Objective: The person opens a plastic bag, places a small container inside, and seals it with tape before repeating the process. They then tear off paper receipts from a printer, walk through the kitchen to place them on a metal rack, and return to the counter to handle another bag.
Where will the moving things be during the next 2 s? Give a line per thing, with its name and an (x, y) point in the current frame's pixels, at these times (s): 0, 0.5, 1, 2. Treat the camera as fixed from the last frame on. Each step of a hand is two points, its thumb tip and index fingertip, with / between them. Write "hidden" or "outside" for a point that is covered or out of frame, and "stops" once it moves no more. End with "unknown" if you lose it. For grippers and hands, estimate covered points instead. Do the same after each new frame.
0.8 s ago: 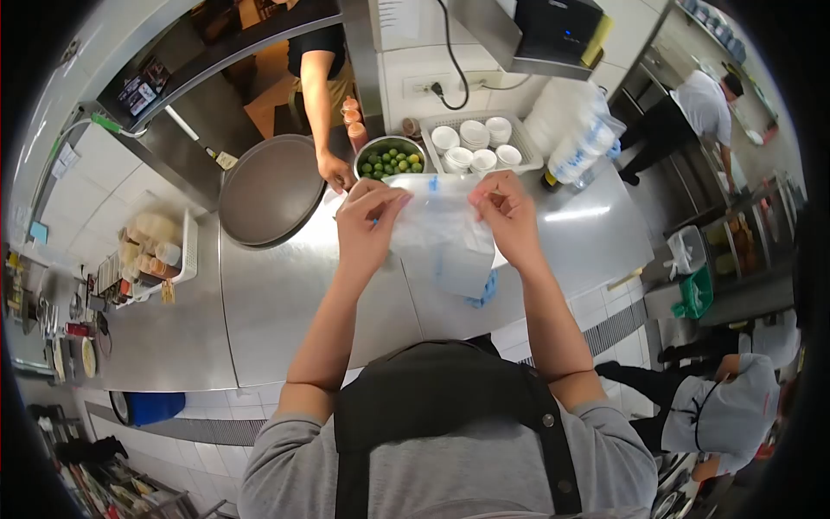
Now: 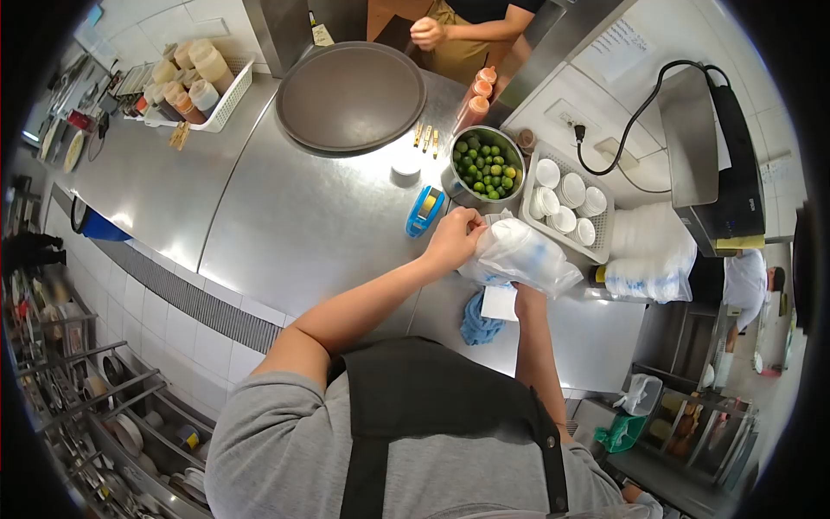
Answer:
left hand: (483, 227)/(478, 229) (508, 260)/(513, 227) (479, 247)/(486, 229) (432, 123)/(421, 106)
right hand: (526, 259)/(530, 248) (489, 260)/(518, 245) (467, 279)/(500, 255) (460, 324)/(478, 302)

